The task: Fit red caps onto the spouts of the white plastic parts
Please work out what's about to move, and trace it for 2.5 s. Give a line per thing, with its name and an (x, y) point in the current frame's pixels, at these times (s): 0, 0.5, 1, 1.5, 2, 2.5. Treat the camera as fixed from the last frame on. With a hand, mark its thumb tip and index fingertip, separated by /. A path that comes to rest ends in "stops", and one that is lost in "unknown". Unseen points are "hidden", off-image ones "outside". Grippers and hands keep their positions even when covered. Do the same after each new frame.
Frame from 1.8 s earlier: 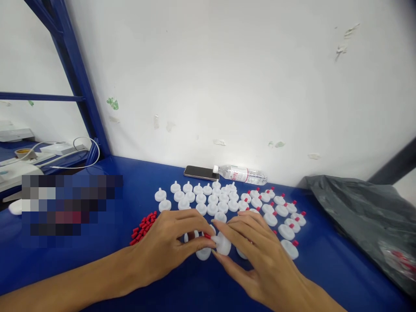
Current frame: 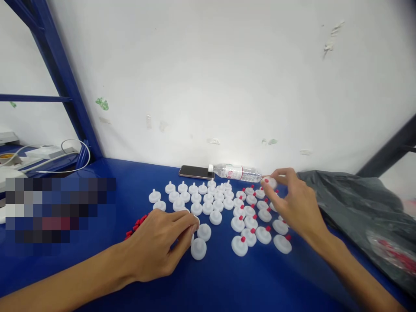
white plastic part with spout: (269, 183) (262, 193) stops
left hand: (190, 226)/(197, 234) (190, 229)/(199, 235) (183, 213)/(188, 222) (182, 206)/(178, 218) (145, 256)/(148, 252) (156, 245)/(156, 243)
right hand: (264, 182)/(270, 179) (269, 191)/(268, 192) (264, 187)/(263, 189) (264, 191)/(262, 194) (258, 189)/(255, 190) (208, 272)/(197, 258)

